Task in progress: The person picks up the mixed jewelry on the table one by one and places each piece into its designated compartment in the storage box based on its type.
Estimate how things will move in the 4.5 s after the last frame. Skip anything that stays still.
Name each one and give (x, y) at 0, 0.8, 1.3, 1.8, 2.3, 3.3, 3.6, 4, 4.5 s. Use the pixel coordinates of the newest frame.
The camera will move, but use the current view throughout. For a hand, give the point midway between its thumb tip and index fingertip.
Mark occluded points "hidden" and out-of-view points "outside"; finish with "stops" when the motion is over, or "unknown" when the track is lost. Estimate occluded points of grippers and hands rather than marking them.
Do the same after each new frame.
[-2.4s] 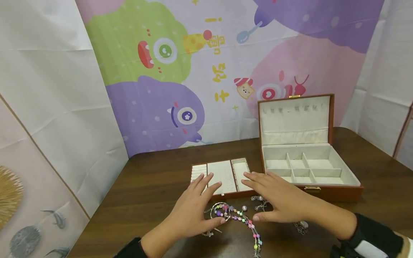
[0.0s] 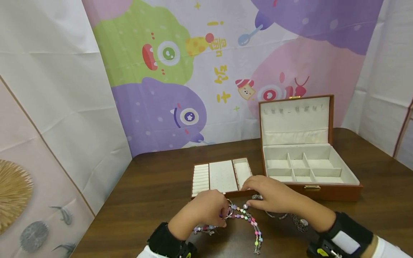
twisted silver bangle: (226, 209) (226, 208) (227, 206) (224, 198) (232, 175) (249, 164) (265, 145) (279, 142) (279, 156)
left hand: (220, 216) (219, 210) (220, 208) (213, 189) (219, 173) (236, 170) (248, 162) (261, 161) (263, 170)
right hand: (241, 194) (240, 194) (241, 193) (242, 192) (241, 181) (254, 156) (267, 138) (279, 135) (280, 151)

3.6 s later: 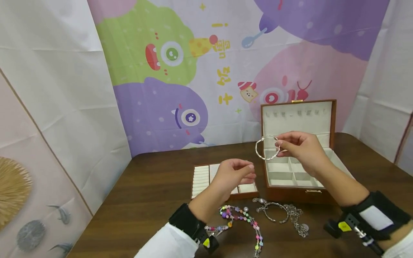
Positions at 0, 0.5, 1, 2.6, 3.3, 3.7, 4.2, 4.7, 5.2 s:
twisted silver bangle: (268, 148) (281, 145) (281, 159) hidden (275, 169) stops
left hand: (249, 164) (263, 164) (264, 173) (263, 170) (263, 171) (256, 170) (231, 181) (220, 190) (217, 210)
right hand: (269, 141) (280, 138) (281, 154) unknown

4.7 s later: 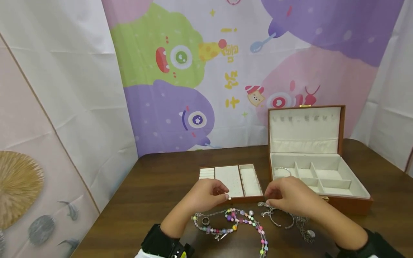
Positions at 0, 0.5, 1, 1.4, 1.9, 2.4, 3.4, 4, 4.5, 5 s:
silver chain necklace with pastel beads: (215, 229) (215, 229) (226, 231) (223, 218) (224, 203) (222, 192) (235, 189) (234, 190) (231, 186) (239, 171)
pastel bead bracelet with large purple bead: (237, 216) (237, 216) (237, 216) (236, 216) (234, 213) (230, 206) (240, 202) (244, 219) stops
colorful bead bracelet with blue flower charm: (262, 236) (262, 236) (262, 236) (263, 236) (258, 236) (249, 230) (250, 211) (261, 222) stops
left hand: (225, 192) (222, 212) (220, 227) (217, 210) (220, 190) (217, 174) (229, 168) (229, 169) (229, 159) (240, 134)
right hand: (260, 199) (257, 205) (256, 207) (256, 207) (256, 207) (255, 206) (243, 188) (245, 192) (244, 194) (241, 201)

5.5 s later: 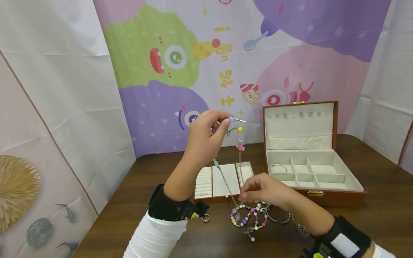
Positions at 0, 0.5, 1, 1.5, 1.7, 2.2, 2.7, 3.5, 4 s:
silver chain necklace with pastel beads: (230, 158) (224, 162) (234, 181) (242, 180) (245, 183) (243, 186) (240, 179) (248, 175) (263, 152)
left hand: (228, 120) (213, 135) (222, 173) (232, 176) (239, 164) (238, 167) (240, 148) (240, 133) (246, 136)
right hand: (237, 194) (249, 177) (240, 157) (234, 142) (234, 142) (247, 144) (253, 156) (243, 138) (248, 111)

